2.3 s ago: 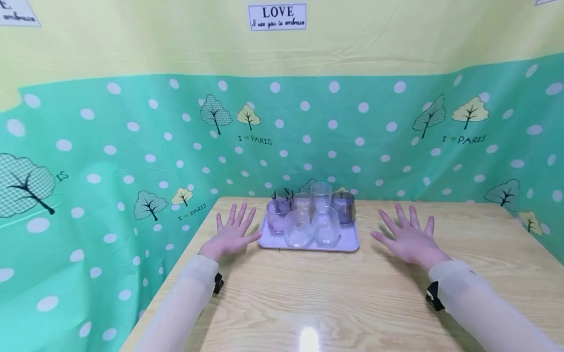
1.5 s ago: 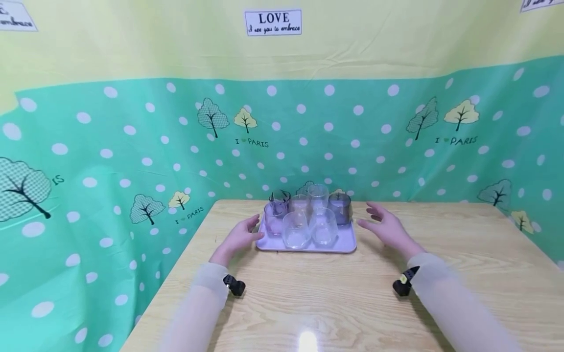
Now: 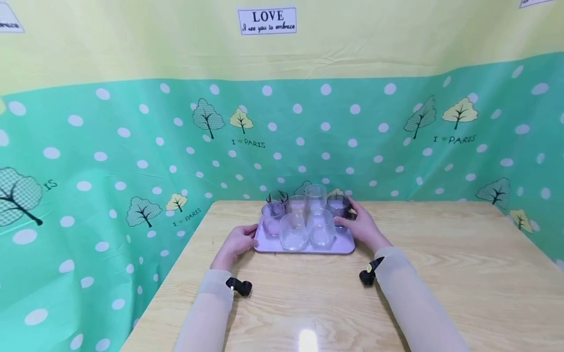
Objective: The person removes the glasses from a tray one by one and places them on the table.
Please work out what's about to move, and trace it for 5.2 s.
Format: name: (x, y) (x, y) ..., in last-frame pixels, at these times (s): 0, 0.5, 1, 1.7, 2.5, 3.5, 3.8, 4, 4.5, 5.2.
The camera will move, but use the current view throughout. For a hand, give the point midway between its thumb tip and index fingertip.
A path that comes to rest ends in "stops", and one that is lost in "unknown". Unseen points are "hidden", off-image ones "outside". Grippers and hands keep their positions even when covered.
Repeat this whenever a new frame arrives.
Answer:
smoky gray faceted glass: (338, 209) (339, 210) (339, 212) (340, 211) (340, 211) (372, 210) (373, 210) (373, 209) (372, 208) (368, 206)
right hand: (341, 207) (341, 209) (341, 210) (342, 210) (340, 209) (371, 206) stops

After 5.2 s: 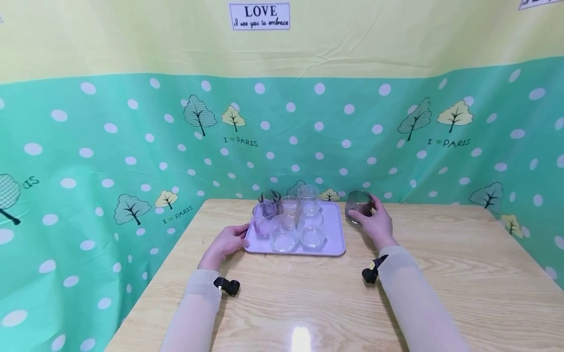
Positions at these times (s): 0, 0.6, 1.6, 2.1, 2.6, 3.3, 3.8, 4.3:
right hand: (361, 203) (360, 204) (334, 205) (310, 223) stops

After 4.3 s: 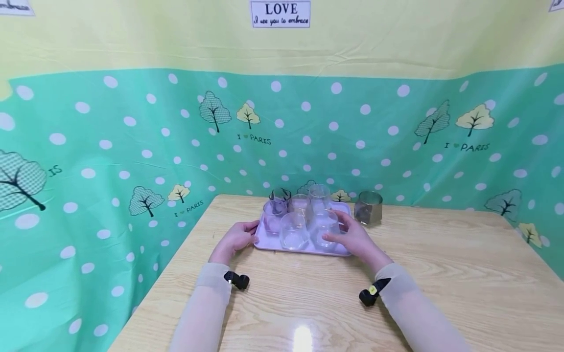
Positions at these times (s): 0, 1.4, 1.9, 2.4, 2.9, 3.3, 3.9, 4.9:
clear faceted glass: (325, 233) (397, 225) (407, 219) (403, 214) stops
right hand: (325, 224) (400, 218) (413, 211) (409, 207) (407, 207) (406, 209) (406, 209) (410, 206)

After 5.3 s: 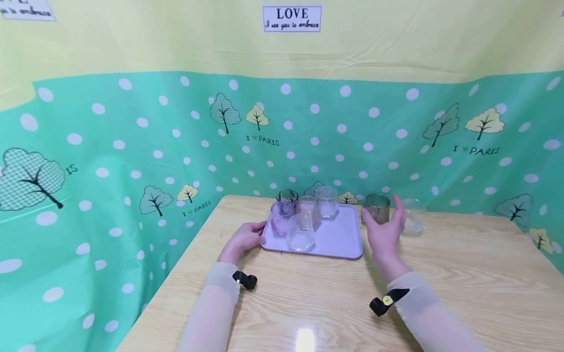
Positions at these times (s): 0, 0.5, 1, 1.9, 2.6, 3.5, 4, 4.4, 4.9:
clear faceted glass: (300, 234) (300, 234) (303, 232) (303, 232) (302, 231) (304, 231) (316, 232) (347, 237) (398, 235)
right hand: (379, 202) (338, 218) (306, 231) (299, 227) (299, 228) (301, 227) (315, 225) (349, 226) (399, 228)

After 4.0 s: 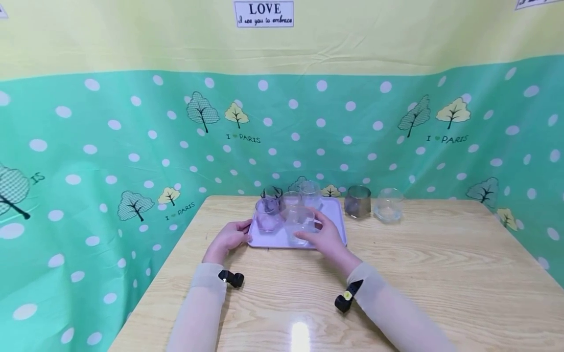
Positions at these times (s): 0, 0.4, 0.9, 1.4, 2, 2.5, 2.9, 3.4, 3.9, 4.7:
clear faceted glass: (300, 227) (330, 229) (378, 225) (418, 220) (422, 212) stops
right hand: (299, 220) (332, 218) (379, 218) (423, 213) (429, 203) (426, 202) (430, 203) (428, 205) (428, 205) (434, 195)

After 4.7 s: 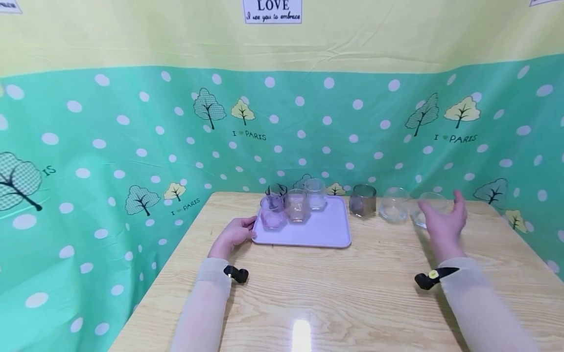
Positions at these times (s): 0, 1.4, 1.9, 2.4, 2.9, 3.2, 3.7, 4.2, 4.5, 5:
clear bluish faceted glass: (316, 195) (316, 194) (315, 195) (316, 196) (319, 197) (320, 198) (321, 199) (321, 199) (321, 200) (326, 202)
right hand: (440, 194) (314, 186) (313, 183) (314, 185) (317, 190) (318, 191) (318, 193) (318, 193) (318, 193) (326, 192)

